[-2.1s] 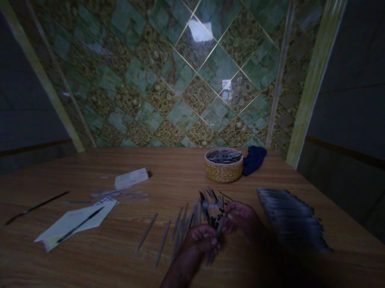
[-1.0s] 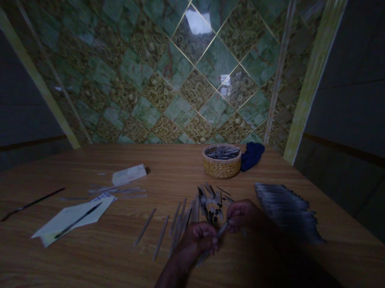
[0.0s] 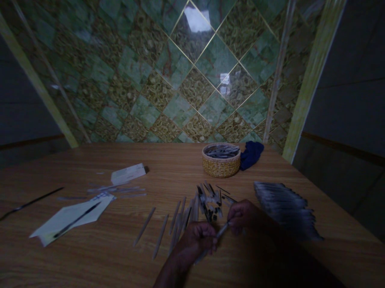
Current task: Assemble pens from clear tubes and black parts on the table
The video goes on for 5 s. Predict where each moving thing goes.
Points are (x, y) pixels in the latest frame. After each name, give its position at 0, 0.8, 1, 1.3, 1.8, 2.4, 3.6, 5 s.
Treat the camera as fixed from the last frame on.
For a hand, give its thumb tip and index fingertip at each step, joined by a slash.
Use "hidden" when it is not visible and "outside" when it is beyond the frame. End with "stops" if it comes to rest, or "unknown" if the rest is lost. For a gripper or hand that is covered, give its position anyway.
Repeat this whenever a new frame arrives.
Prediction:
clear pen with black parts: (215, 238) (216, 236) (217, 235) (217, 234) (217, 232) (217, 232) (218, 230) (212, 227)
right hand: (227, 224)/(230, 224) (225, 219)/(229, 222) (223, 217)/(232, 226) (223, 219)/(229, 223) (223, 210)/(230, 223) (221, 215)/(229, 224) (223, 210)/(229, 220) (226, 201)/(230, 210)

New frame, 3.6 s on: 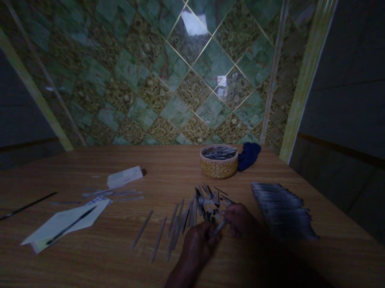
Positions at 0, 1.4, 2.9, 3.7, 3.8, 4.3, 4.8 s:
clear pen with black parts: (216, 232) (211, 229) (192, 216) (206, 228) (207, 230) (214, 230) (216, 227)
right hand: (222, 212)/(227, 222) (224, 202)/(228, 211) (213, 234)/(213, 232) (213, 240)/(213, 244) unknown

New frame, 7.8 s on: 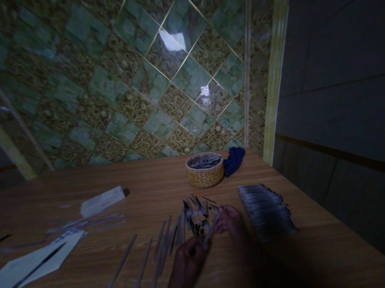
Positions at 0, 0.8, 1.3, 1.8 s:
clear pen with black parts: (211, 229) (210, 229) (205, 233) (199, 239)
left hand: (209, 242)/(207, 252) (205, 240)/(201, 251) (201, 239)/(198, 246) (201, 242)/(199, 248)
right hand: (218, 206)/(219, 212) (219, 208)/(220, 209) (216, 224)/(209, 218) (206, 242)/(202, 247)

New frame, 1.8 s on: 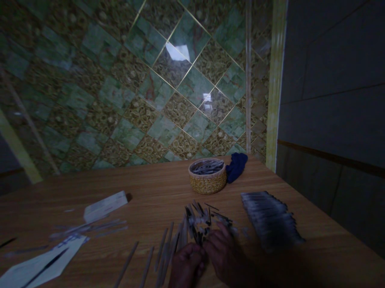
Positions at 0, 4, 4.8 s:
clear pen with black parts: (203, 247) (211, 254) hidden
left hand: (205, 250)/(202, 257) (213, 259)/(209, 268) (209, 254)/(209, 263)

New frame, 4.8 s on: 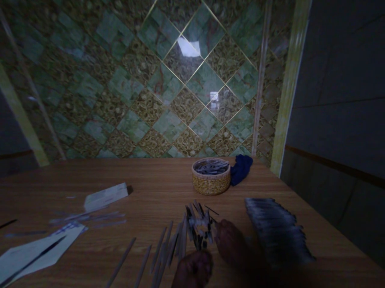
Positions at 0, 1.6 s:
left hand: (210, 261)/(208, 270) outside/(236, 282)

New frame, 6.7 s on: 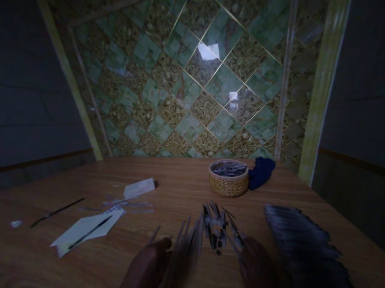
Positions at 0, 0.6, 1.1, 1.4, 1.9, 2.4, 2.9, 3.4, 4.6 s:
clear pen tube: (164, 251) (158, 252) (205, 245) (203, 247) (200, 252) (194, 256) (189, 263) (191, 265) (199, 257)
right hand: (245, 257)/(240, 252) (249, 252)/(245, 253) (249, 254)/(246, 252) (244, 256)/(240, 254) (244, 258)/(241, 256) (244, 235)/(241, 236) (242, 227)/(240, 226) (238, 225)/(236, 223) (220, 262)/(216, 260)

